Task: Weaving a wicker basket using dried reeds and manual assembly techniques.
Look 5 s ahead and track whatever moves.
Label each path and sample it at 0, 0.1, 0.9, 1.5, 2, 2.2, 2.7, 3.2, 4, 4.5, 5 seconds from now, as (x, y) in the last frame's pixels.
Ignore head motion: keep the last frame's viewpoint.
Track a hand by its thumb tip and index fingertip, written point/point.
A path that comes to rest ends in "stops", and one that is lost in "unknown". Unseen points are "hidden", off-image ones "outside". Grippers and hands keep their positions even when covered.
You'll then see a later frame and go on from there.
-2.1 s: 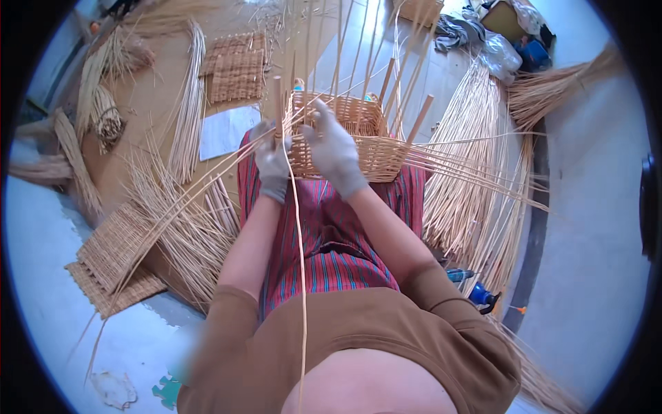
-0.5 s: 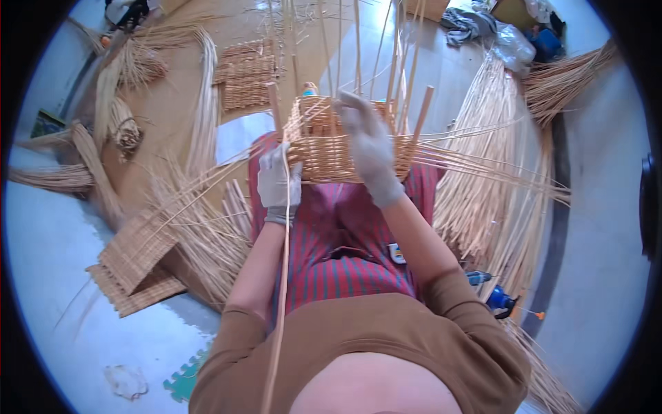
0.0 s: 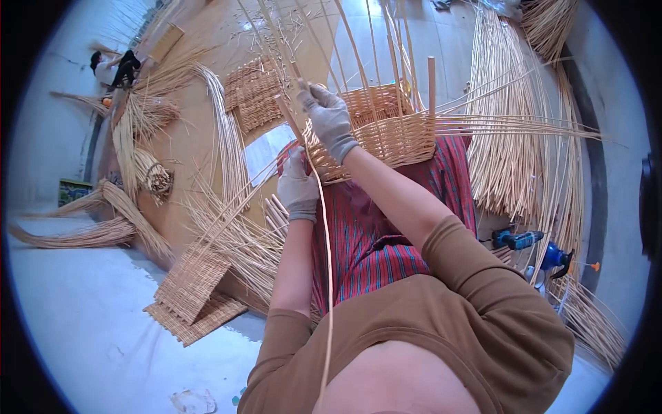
partly woven wicker basket: (370, 132) (373, 134) (365, 131) (368, 131) (364, 129) (359, 132) (355, 130) (361, 129) stops
left hand: (317, 168)/(301, 147) (322, 167)/(303, 149) (338, 132)/(325, 118) (384, 141)/(391, 110) (314, 153)/(309, 153) (311, 169)/(305, 163) (329, 143)/(319, 136) (318, 141)/(299, 136) (398, 135)/(401, 99) (438, 132)/(424, 109) (416, 78)/(410, 62)
right hand: (300, 91)/(310, 81) (292, 96)/(298, 90) (377, 110)/(377, 96) (411, 79)/(415, 50) (404, 132)/(403, 104) (329, 197)/(320, 183) (381, 125)/(379, 112) (409, 117)/(408, 112) (430, 88)/(429, 70) (452, 125)/(439, 99) (417, 101)/(428, 95)

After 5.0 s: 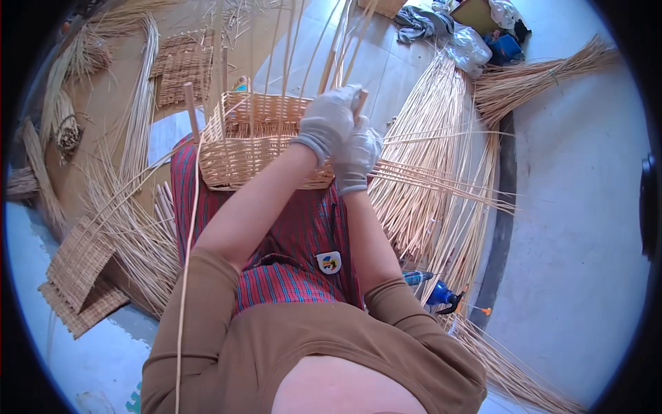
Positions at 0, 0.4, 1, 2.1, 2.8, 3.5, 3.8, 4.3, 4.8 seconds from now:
partly woven wicker basket: (269, 142) (271, 142) (286, 147) (269, 143) (278, 143) (261, 139) (274, 140) stops
left hand: (346, 104)/(347, 87) (223, 167)/(212, 150) (214, 163)/(210, 144) (290, 162)/(299, 127) (211, 148)/(205, 145) (234, 144)/(230, 136) (226, 139)/(217, 137) (268, 160)/(280, 129) (310, 168)/(319, 141)
right hand: (338, 126)/(352, 123) (268, 118)/(288, 94) (220, 93)/(233, 80) (327, 117)/(334, 98) (243, 188)/(239, 176) (278, 131)/(279, 114) (284, 105)/(302, 80) (356, 122)/(362, 113) (362, 141)/(373, 122)

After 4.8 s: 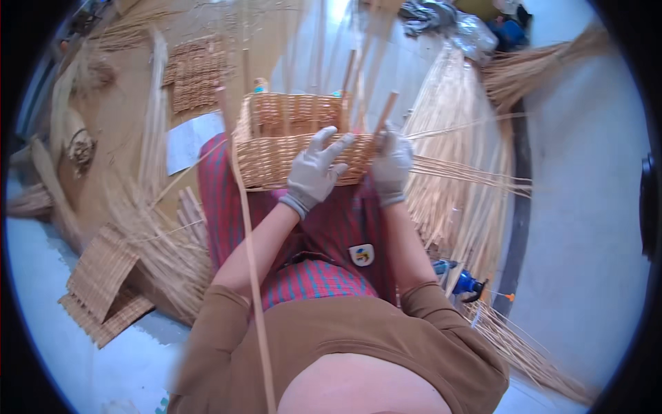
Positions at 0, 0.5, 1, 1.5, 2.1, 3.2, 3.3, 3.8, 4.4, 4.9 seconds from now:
blue and white tape measure: (362, 255) (362, 255) (362, 255) (362, 255) (362, 255) (362, 255) (362, 255) (362, 255) (362, 255) (352, 217)
left hand: (335, 164)/(342, 138) (255, 151)/(241, 142) (279, 166)/(272, 129) (321, 161)/(321, 121) (253, 166)/(241, 152) (260, 146)/(261, 116) (285, 157)/(290, 120) (336, 154)/(353, 123) (331, 143)/(336, 108) (341, 208)/(344, 204)
right hand: (382, 134)/(393, 115) (307, 149)/(309, 143) (298, 102)/(301, 83) (350, 95)/(355, 73) (246, 179)/(228, 156) (337, 123)/(337, 113) (321, 95)/(321, 75) (384, 88)/(407, 62) (374, 143)/(386, 121) (335, 224)/(348, 201)

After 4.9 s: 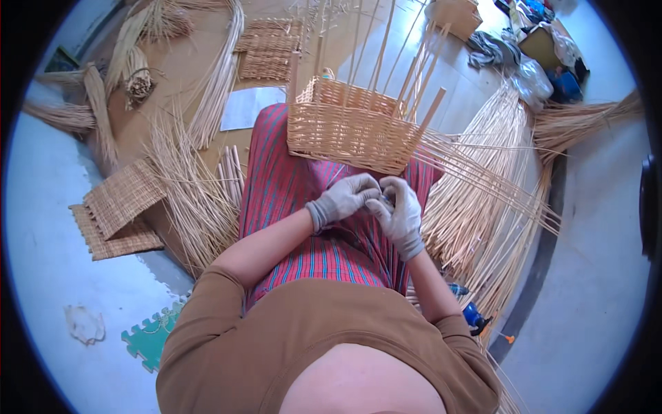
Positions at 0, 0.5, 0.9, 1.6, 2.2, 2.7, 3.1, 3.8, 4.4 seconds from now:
partly woven wicker basket: (350, 124) (350, 124) (350, 124) (348, 124) (363, 86) (384, 83) (388, 120) (381, 97) (345, 124)
blue and white tape measure: (386, 202) (471, 101) (472, 107) (408, 207) (462, 84) (454, 75) (446, 118) (447, 101) (395, 160)
left hand: (377, 194)/(380, 192) (287, 49)/(284, 49) (284, 57)/(288, 49) (417, 137)/(416, 103) (291, 18)/(314, 37) (323, 24)/(337, 29) (347, 53)/(349, 64) (323, 33)/(330, 43) (284, 80)/(296, 84)
right hand: (368, 203)/(386, 187) (453, 97)/(465, 100) (452, 100)/(465, 105) (402, 198)/(395, 204) (467, 66)/(453, 72) (461, 62)/(449, 68) (453, 102)/(439, 107) (457, 83)/(441, 88) (411, 144)/(393, 146)

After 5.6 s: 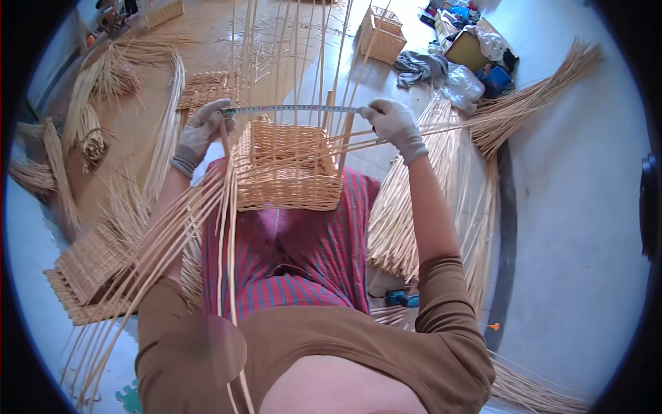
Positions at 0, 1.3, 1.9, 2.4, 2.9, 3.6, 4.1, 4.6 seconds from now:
blue and white tape measure: (372, 113) (339, 282) stops
left hand: (219, 114)/(227, 104) (227, 227)/(222, 220) (202, 211)/(200, 189) (224, 212)/(220, 187) (196, 180)/(200, 164) (248, 190)/(229, 178) (262, 182)/(239, 168) (260, 184)/(243, 150)
right hand: (354, 111)/(360, 115) (289, 261)/(284, 250) (211, 226)/(214, 219) (213, 284)/(218, 265) (248, 256)/(255, 253) (314, 174)/(314, 169) (309, 177)/(308, 170) (312, 159)/(302, 164)

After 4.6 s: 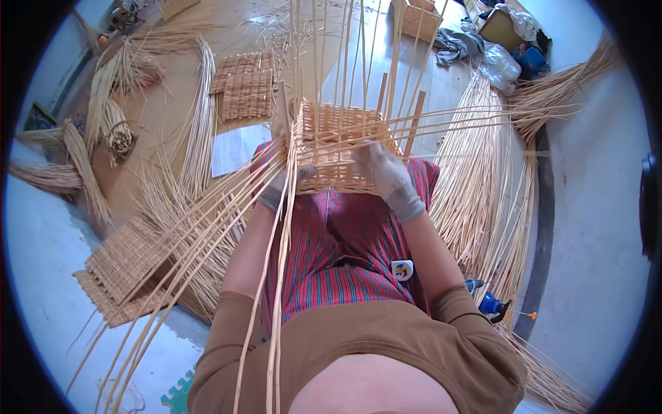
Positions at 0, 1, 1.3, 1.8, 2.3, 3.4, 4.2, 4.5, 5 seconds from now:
left hand: (318, 170)/(296, 133) (310, 168)/(295, 144) (313, 158)/(296, 144) (321, 180)/(325, 168) (344, 155)/(337, 165) (390, 179)/(388, 163) (382, 167)/(381, 148) (331, 146)/(338, 149) (409, 112)/(404, 99)
right hand: (374, 142)/(361, 147) (353, 139)/(356, 126) (309, 89)/(314, 51) (399, 158)/(402, 154) (404, 136)/(412, 117) (434, 139)/(423, 139) (369, 178)/(369, 161) (377, 161)/(384, 146) (383, 142)/(390, 135)

